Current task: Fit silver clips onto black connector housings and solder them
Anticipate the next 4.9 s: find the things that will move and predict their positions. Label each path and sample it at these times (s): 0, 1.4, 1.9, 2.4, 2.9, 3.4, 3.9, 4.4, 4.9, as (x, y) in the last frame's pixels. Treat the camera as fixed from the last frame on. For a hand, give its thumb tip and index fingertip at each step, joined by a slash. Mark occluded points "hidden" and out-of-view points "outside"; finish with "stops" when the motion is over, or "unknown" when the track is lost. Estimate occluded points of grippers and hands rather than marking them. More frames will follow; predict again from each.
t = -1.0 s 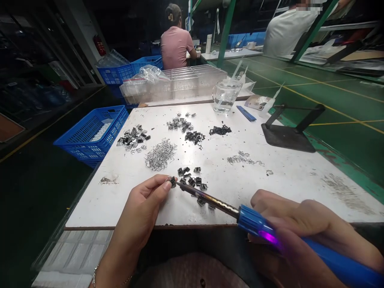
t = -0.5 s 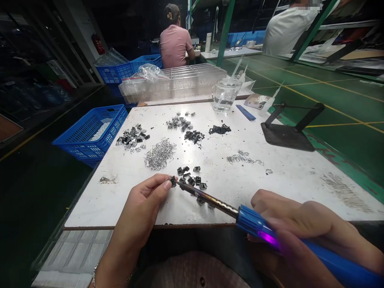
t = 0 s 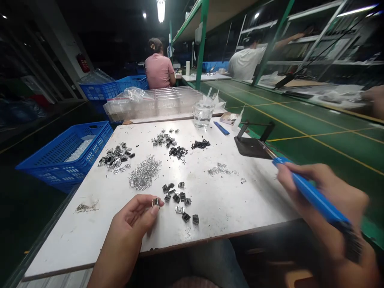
blue soldering iron: (293, 176) (273, 169) stops
black connector housing with silver clip: (181, 185) (181, 185) (181, 185) (189, 170) (184, 182) (201, 189) (203, 188) (204, 188) (196, 189)
left hand: (158, 205)/(157, 202) (142, 148)/(140, 148) (156, 174)/(146, 178) (158, 157)/(157, 157) (183, 185)/(188, 181) (166, 158)/(169, 148) (154, 140)/(154, 136) (161, 140)/(160, 139) (166, 157)/(166, 157)

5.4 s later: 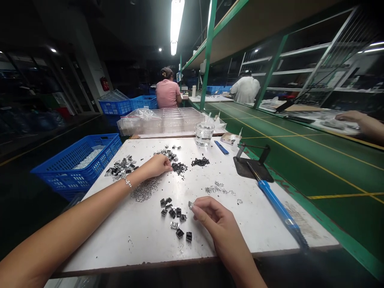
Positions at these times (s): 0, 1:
left hand: (174, 169)/(173, 166) (190, 206)/(192, 208)

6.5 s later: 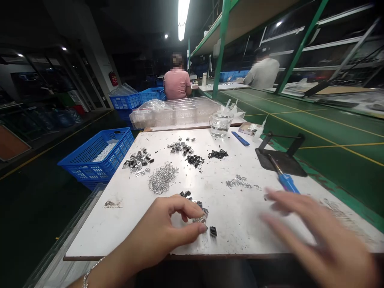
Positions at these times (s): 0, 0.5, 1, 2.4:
black connector housing with silver clip: (200, 219) (250, 214) (252, 209) hidden
left hand: (205, 225)/(200, 222) (234, 181)/(230, 183) (214, 154)/(210, 152) (245, 224)/(237, 222)
right hand: (270, 222)/(271, 195) (249, 217)/(249, 211) (252, 214)/(251, 208) (244, 231)/(231, 215)

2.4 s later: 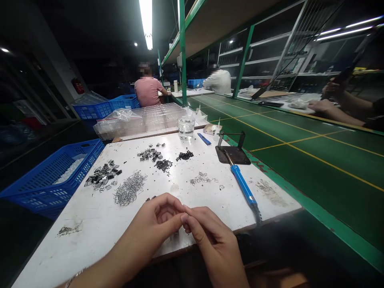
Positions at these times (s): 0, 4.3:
left hand: (190, 213)/(186, 213) (145, 219)/(143, 220)
right hand: (190, 219)/(180, 208) (252, 172)/(237, 170)

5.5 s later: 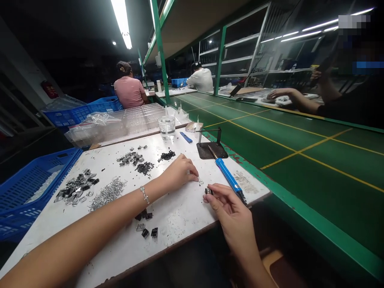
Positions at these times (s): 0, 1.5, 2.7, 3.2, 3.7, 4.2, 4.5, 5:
black connector housing with silver clip: (208, 191) hidden (157, 205) (158, 203) (157, 204) (158, 207) (152, 200) (142, 188)
left hand: (202, 179)/(202, 179) (155, 204)/(155, 205) (155, 208)/(156, 205) (157, 206)/(158, 202) (153, 208)/(157, 205) (150, 209)/(155, 207) (150, 216)/(162, 202) (140, 185)/(143, 186)
right hand: (208, 195)/(209, 187) (154, 201)/(157, 202) (159, 208)/(157, 204) (159, 207)/(161, 201) (160, 209)/(159, 205) (164, 213)/(160, 207) (161, 207)/(162, 202) (234, 171)/(218, 170)

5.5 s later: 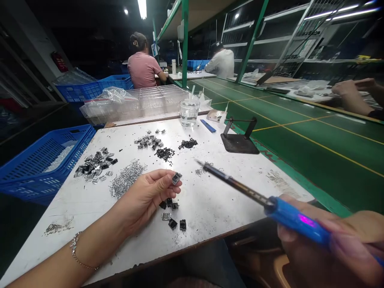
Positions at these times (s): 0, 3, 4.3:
black connector housing with silver clip: (176, 178) (177, 178) (194, 195)
left hand: (175, 174)/(174, 176) (176, 179)/(175, 176) (135, 155)/(133, 157)

